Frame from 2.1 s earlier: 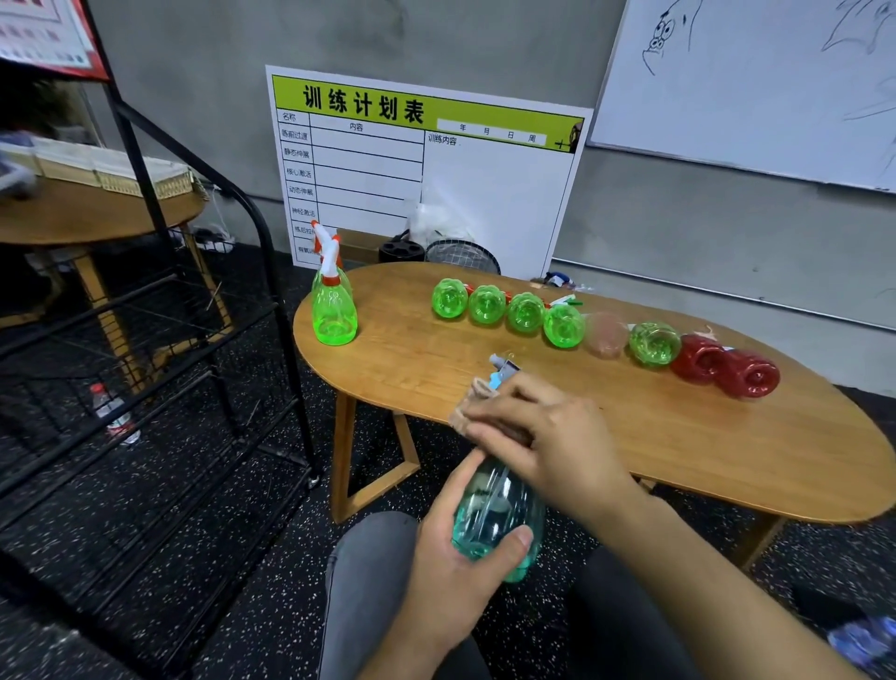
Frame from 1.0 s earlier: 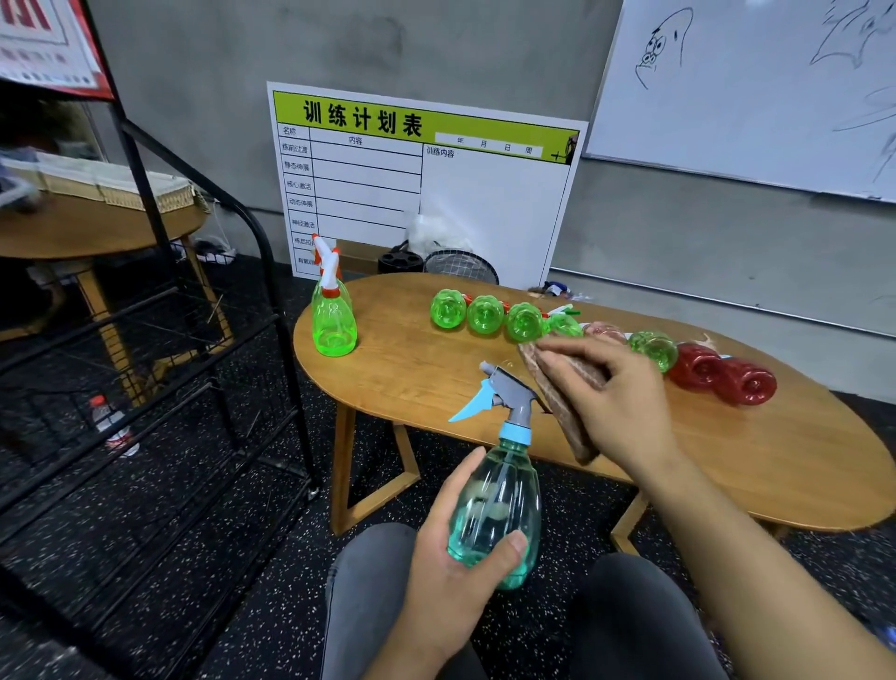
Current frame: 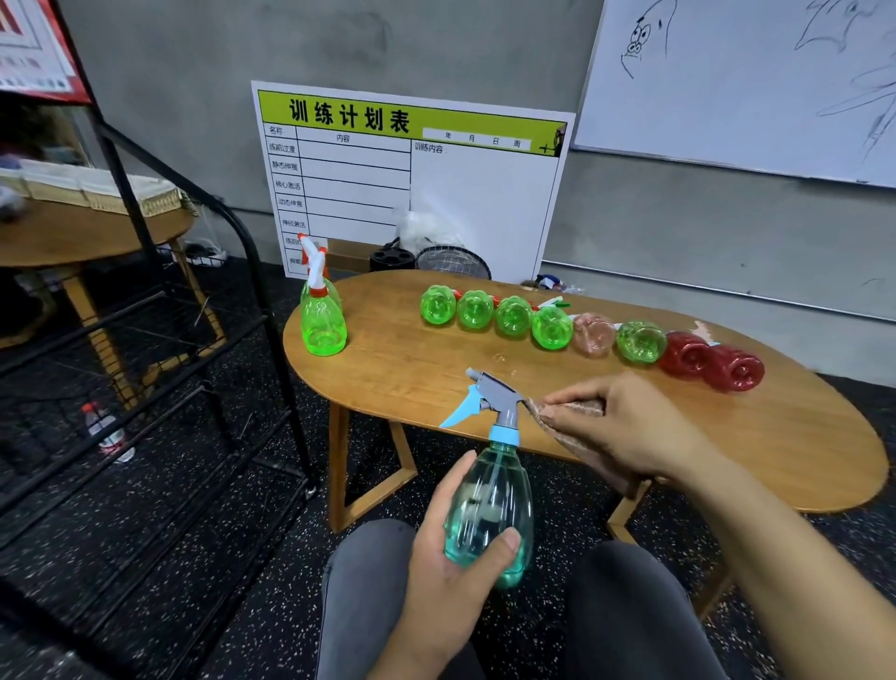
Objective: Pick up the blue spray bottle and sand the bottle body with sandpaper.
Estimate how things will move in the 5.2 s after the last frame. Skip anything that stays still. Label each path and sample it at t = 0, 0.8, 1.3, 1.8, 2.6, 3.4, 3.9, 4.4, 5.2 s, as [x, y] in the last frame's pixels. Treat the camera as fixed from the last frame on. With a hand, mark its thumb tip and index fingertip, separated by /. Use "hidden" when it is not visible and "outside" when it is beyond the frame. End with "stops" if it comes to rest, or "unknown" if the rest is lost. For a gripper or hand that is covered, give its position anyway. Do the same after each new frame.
blue spray bottle: [493, 491] [485, 484] [470, 476] [470, 466] [473, 468] [474, 474] [464, 475] stops
folded brown sandpaper: [585, 443] [507, 371] [500, 406] [524, 511] [524, 521] [520, 520] [506, 525] [495, 401] [508, 379]
left hand: [521, 542]/[478, 460] [511, 539]/[469, 456] [498, 522]/[454, 444] [488, 511]/[451, 440] [434, 477]/[448, 441] [434, 475]/[449, 437] [455, 483]/[438, 436] [456, 488]/[447, 438] [456, 486]/[447, 437]
right hand: [549, 414]/[540, 403] [487, 362]/[483, 337] [482, 375]/[477, 352] [518, 474]/[512, 449] [524, 478]/[514, 458] [521, 477]/[512, 456] [508, 486]/[504, 458] [480, 405]/[474, 377] [484, 384]/[482, 356]

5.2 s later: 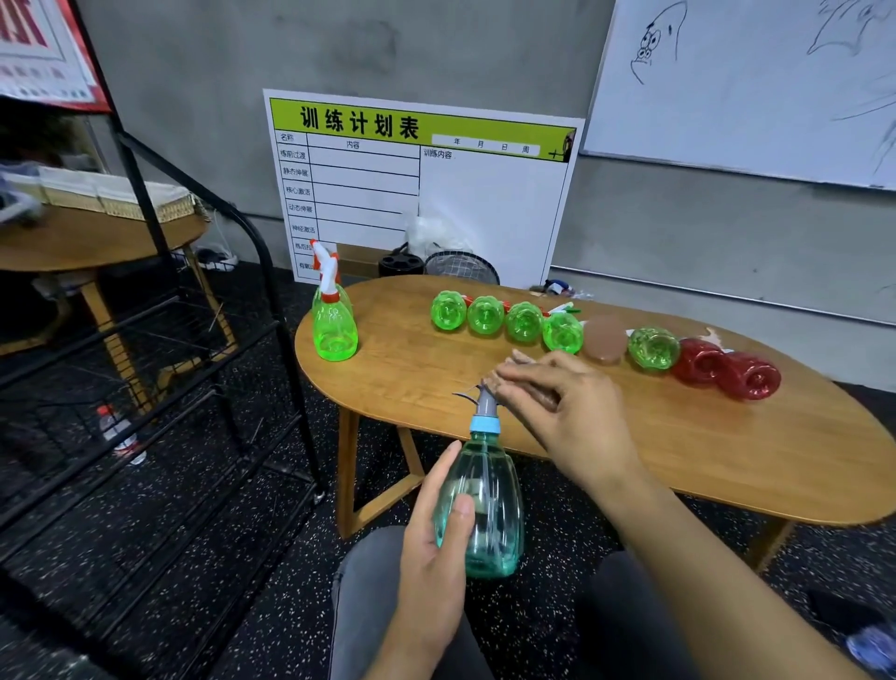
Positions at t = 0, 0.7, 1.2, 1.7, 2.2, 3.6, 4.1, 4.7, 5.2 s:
blue spray bottle: [483, 484] [479, 481] [474, 479] [472, 478] [472, 480] [475, 480] [471, 477] [530, 420] [563, 332]
folded brown sandpaper: [525, 387] [522, 389] [507, 399] [504, 412] [530, 385] [557, 406] [569, 413] [582, 417] [691, 340]
left hand: [473, 495]/[463, 444] [500, 516]/[463, 450] [491, 509]/[453, 447] [487, 508]/[453, 448] [480, 513]/[454, 447] [485, 514]/[460, 449] [480, 505]/[455, 444] [597, 512]/[509, 369] [611, 387]/[551, 275]
right hand: [501, 391]/[497, 363] [497, 393]/[496, 364] [480, 404]/[480, 377] [476, 414]/[470, 386] [511, 388]/[510, 358] [540, 378]/[538, 356] [557, 380]/[552, 356] [561, 361]/[550, 346] [653, 325]/[651, 289]

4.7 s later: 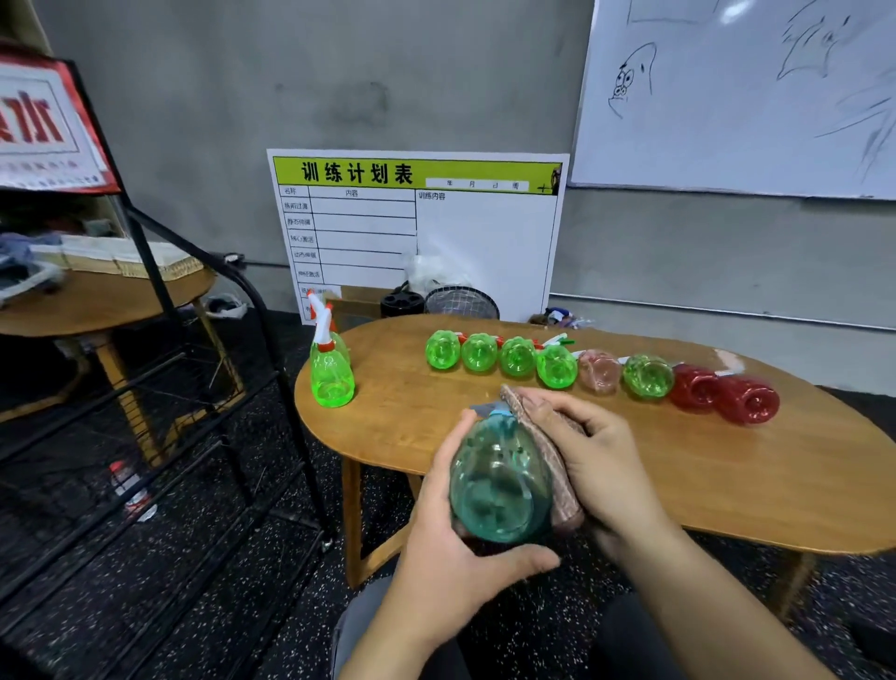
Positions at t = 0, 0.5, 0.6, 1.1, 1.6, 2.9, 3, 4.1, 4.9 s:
blue spray bottle: [498, 470] [521, 383] [532, 382] [508, 342] [522, 328] [496, 356] [490, 357] [385, 400] [384, 347]
folded brown sandpaper: [552, 463] [634, 389] [637, 376] [578, 375] [551, 359] [593, 372] [583, 391] [425, 438] [414, 391]
left hand: [565, 562]/[478, 418] [570, 434]/[507, 330] [582, 433]/[517, 323] [549, 393]/[491, 286] [538, 385]/[505, 283] [537, 402]/[476, 297] [527, 407]/[476, 300] [401, 437]/[371, 389] [393, 367]/[364, 344]
right hand: [528, 407]/[518, 393] [597, 376]/[594, 342] [600, 352]/[596, 320] [556, 405]/[545, 374] [528, 390]/[515, 358] [571, 328]/[574, 299] [562, 338]/[561, 310] [417, 414]/[414, 402] [408, 369]/[409, 364]

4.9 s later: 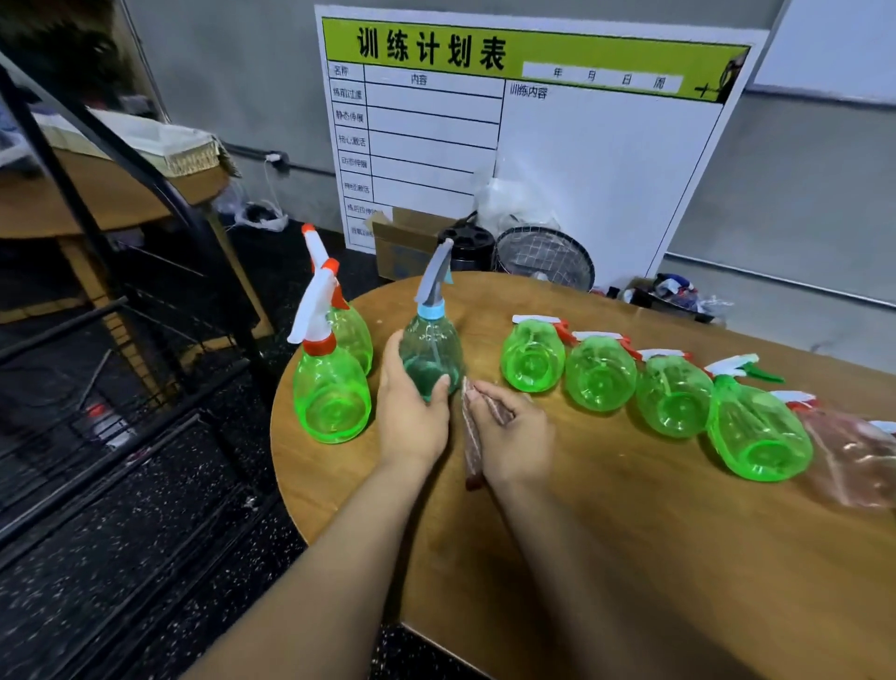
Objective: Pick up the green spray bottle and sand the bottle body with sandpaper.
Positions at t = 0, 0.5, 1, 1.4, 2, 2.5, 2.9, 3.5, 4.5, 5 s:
folded brown sandpaper: [475, 435] [507, 453] [641, 501] [630, 492] [639, 568] outside hidden hidden hidden hidden
green spray bottle: [533, 355] [533, 355] [540, 353] [534, 356] [592, 482] outside hidden hidden hidden hidden
left hand: [443, 382]/[398, 333] [457, 401]/[413, 352] [566, 389]/[532, 313] [555, 389]/[526, 326] [598, 611]/[564, 487] outside unknown
right hand: [469, 392]/[472, 380] [505, 412]/[507, 397] [627, 458]/[637, 445] [620, 457]/[626, 438] [649, 501]/[646, 477] outside unknown

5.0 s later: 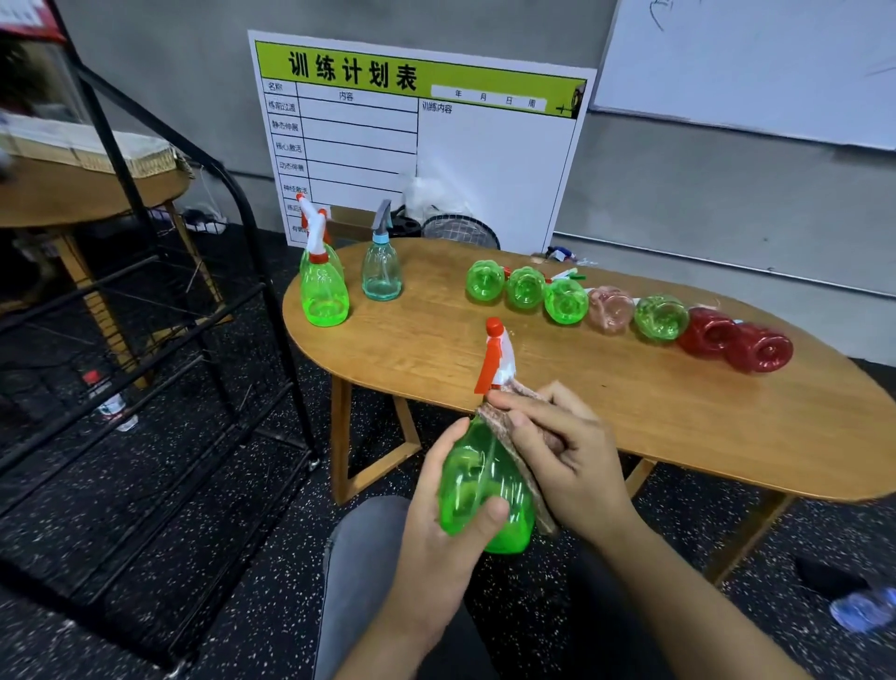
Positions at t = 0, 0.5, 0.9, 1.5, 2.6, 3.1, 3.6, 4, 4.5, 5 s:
folded brown sandpaper: [518, 451] [509, 446] [501, 484] [482, 505] [520, 447] [511, 441] [506, 442] [479, 513] [503, 442] [500, 450]
green spray bottle: [487, 465] [486, 470] [488, 461] [480, 448] [484, 463] [485, 468] [477, 462] [473, 448] [475, 464] [478, 466]
left hand: [532, 498]/[477, 422] [470, 474]/[474, 422] [457, 460]/[474, 423] [441, 455]/[460, 417] [518, 485]/[473, 419] [477, 467]/[475, 419] [451, 447]/[469, 413] [434, 454]/[454, 416] [447, 448]/[462, 416] [446, 455]/[466, 419]
right hand: [519, 412]/[500, 387] [513, 424]/[490, 393] [492, 504]/[463, 474] [472, 524]/[446, 497] [516, 409]/[497, 384] [510, 423]/[488, 394] [503, 425]/[481, 394] [462, 532]/[436, 504] [499, 411]/[480, 385] [499, 438]/[475, 405]

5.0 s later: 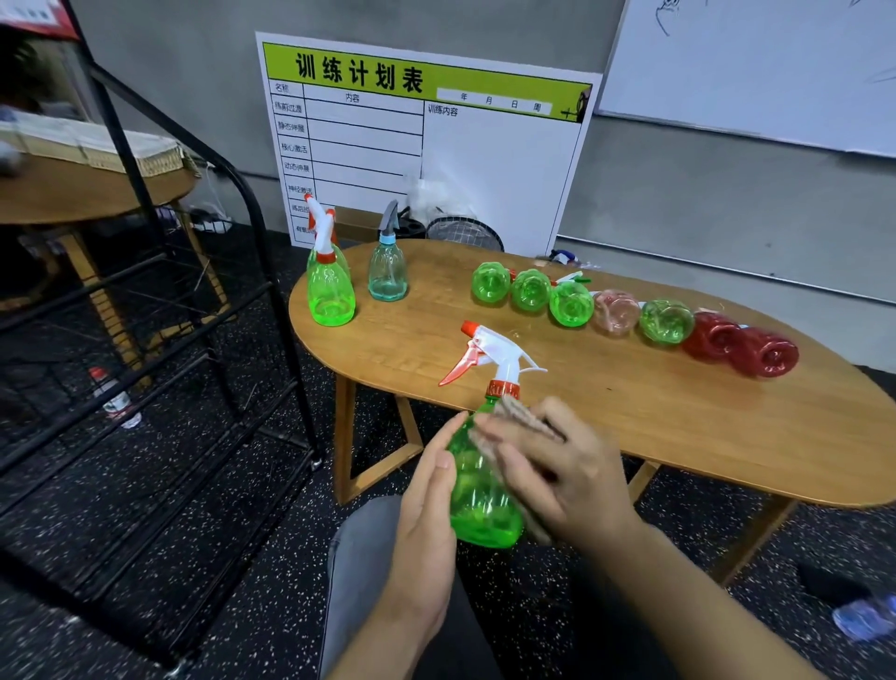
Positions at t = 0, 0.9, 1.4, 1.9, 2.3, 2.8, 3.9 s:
folded brown sandpaper: [510, 449] [496, 459] [512, 443] [502, 452] [481, 491] [521, 448] [503, 445]
green spray bottle: [487, 465] [471, 453] [483, 462] [484, 462] [474, 439] [490, 467] [484, 466]
left hand: [455, 454]/[474, 418] [447, 454]/[461, 413] [451, 454]/[468, 415] [452, 447]/[471, 416] [436, 450]/[457, 413] [467, 449]/[478, 415] [458, 450]/[472, 415]
right hand: [509, 437]/[485, 404] [486, 455]/[463, 428] [512, 402]/[492, 379] [492, 447]/[469, 416] [462, 511]/[436, 481] [516, 405]/[493, 383] [502, 426]/[477, 400]

